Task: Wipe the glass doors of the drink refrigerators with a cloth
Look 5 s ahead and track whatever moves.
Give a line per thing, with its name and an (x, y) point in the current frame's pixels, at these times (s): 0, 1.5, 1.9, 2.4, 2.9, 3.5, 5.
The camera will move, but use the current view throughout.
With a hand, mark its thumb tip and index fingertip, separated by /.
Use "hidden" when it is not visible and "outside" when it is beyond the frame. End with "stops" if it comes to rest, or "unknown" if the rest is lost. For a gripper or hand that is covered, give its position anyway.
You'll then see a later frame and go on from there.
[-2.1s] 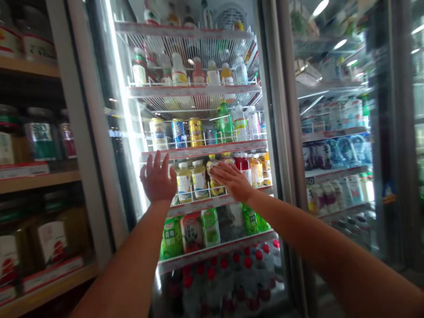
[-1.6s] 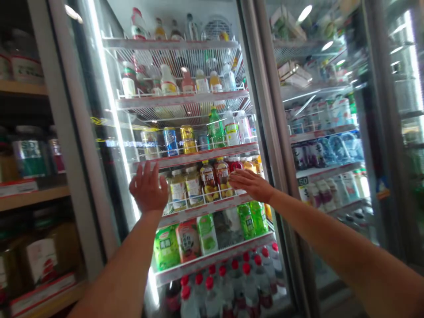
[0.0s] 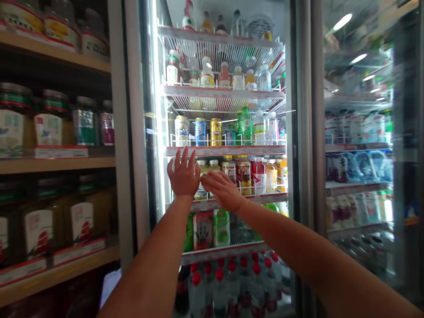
small beige cleaning cloth: (209, 179) (217, 174) (231, 168) (244, 178) (232, 159) (236, 199) (241, 181)
left hand: (197, 164)/(195, 150) (217, 183)/(220, 168) (230, 178)/(242, 165) (238, 183)/(252, 178) (232, 176)/(245, 170) (230, 198)/(244, 196) (236, 191)/(249, 187)
right hand: (212, 187)/(200, 181) (251, 175)/(250, 159) (255, 172)/(261, 156) stops

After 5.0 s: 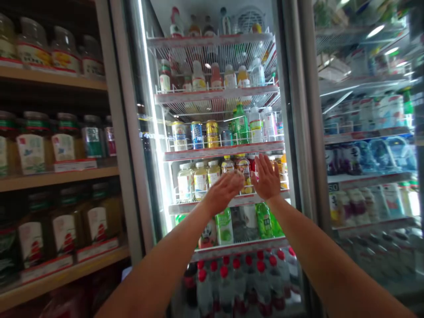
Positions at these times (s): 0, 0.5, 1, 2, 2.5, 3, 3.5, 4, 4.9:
small beige cleaning cloth: (235, 181) (207, 204) (182, 175) (234, 192) (223, 191) (204, 158) (220, 159) (222, 165) (255, 145)
left hand: (231, 192)/(243, 188) (198, 202)/(213, 200) (180, 191)/(194, 182) (235, 203)/(244, 191) (218, 202)/(231, 194) (217, 175)/(221, 159) (212, 165)/(223, 152) (215, 172)/(228, 162) (243, 148)/(257, 143)
right hand: (252, 173)/(256, 157) (252, 173)/(256, 157) (252, 173)/(257, 157) (249, 167)/(251, 150) (239, 163)/(238, 148) (241, 163)/(239, 148) (242, 163)/(239, 148) (242, 164)/(239, 148) (234, 190)/(227, 175)

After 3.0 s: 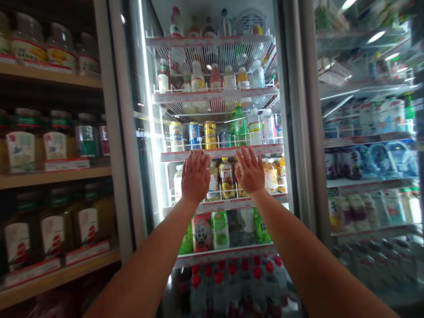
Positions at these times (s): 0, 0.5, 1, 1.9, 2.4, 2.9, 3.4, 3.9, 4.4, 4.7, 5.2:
small beige cleaning cloth: (201, 160) (217, 161) (219, 167) (253, 148) (192, 141) (188, 153) (189, 175) (210, 187) (200, 167) (210, 194) (199, 177)
left hand: (213, 178)/(218, 162) (208, 167)/(220, 154) (211, 175)/(225, 165) (241, 151)/(256, 146) (199, 154)/(205, 140) (197, 171)/(206, 156) (195, 187)/(203, 174) (206, 195)/(214, 183) (201, 185)/(208, 173) (200, 200)/(211, 191) (199, 194)/(208, 184)
right hand: (238, 166)/(236, 150) (239, 166)/(237, 150) (239, 167)/(237, 151) (230, 194)/(224, 178) (236, 182)/(235, 165) (243, 160)/(245, 145) (243, 161)/(246, 146) (248, 164)/(249, 148) (250, 164)/(250, 149) stops

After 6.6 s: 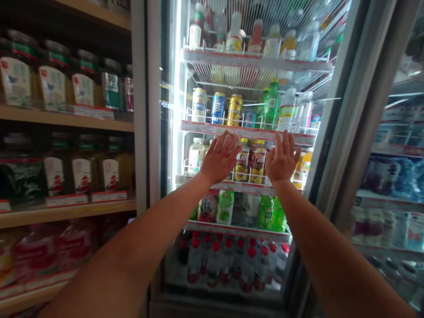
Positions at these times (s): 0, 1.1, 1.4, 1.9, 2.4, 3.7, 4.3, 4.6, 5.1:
small beige cleaning cloth: (229, 141) (254, 162) (260, 160) (256, 185) (251, 176) (255, 206) (302, 189) (292, 220) (243, 197)
left hand: (237, 166)/(246, 153) (208, 145)/(208, 126) (208, 146)/(209, 128) (204, 149)/(207, 132) (203, 172)/(205, 155) stops
right hand: (273, 150)/(276, 134) (251, 172)/(251, 167) (266, 169)/(259, 157) (259, 195)/(251, 186) (250, 189)/(244, 178) (264, 215)/(253, 207) (295, 203)/(299, 191) (285, 225)/(290, 212) (245, 204)/(241, 191)

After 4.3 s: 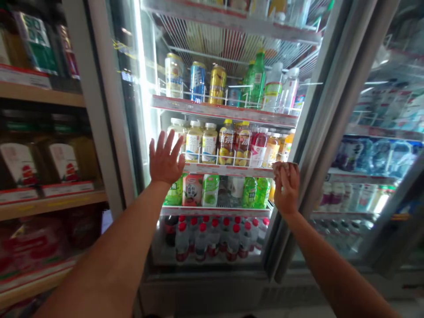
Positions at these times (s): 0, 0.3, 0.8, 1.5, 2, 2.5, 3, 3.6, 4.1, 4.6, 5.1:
small beige cleaning cloth: (282, 170) (272, 199) (226, 180) (211, 162) (227, 174) (247, 184) (277, 184) (225, 163) (196, 163) (218, 153) (250, 157)
right hand: (275, 183)/(279, 171) (265, 203)/(271, 192) (229, 188)/(223, 175) (208, 180)/(200, 168) (230, 183)/(221, 171) (250, 190)/(247, 179) (269, 188)/(274, 176) (227, 177)/(220, 163) (201, 181)/(190, 169) (218, 171)/(210, 157) (247, 175)/(243, 161)

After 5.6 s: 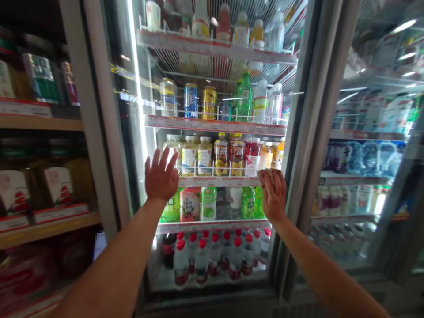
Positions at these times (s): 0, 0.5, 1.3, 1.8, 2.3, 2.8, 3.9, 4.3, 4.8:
small beige cleaning cloth: (268, 176) (276, 171) (200, 170) (180, 211) (208, 172) (226, 184) (267, 183) (245, 184) (200, 186)
right hand: (264, 191)/(264, 179) (268, 185)/(273, 171) (202, 188)/(192, 177) (186, 225)/(173, 220) (209, 192)/(199, 180) (230, 197)/(219, 186) (263, 194)/(263, 181) (242, 192)/(240, 178) (204, 198)/(192, 185)

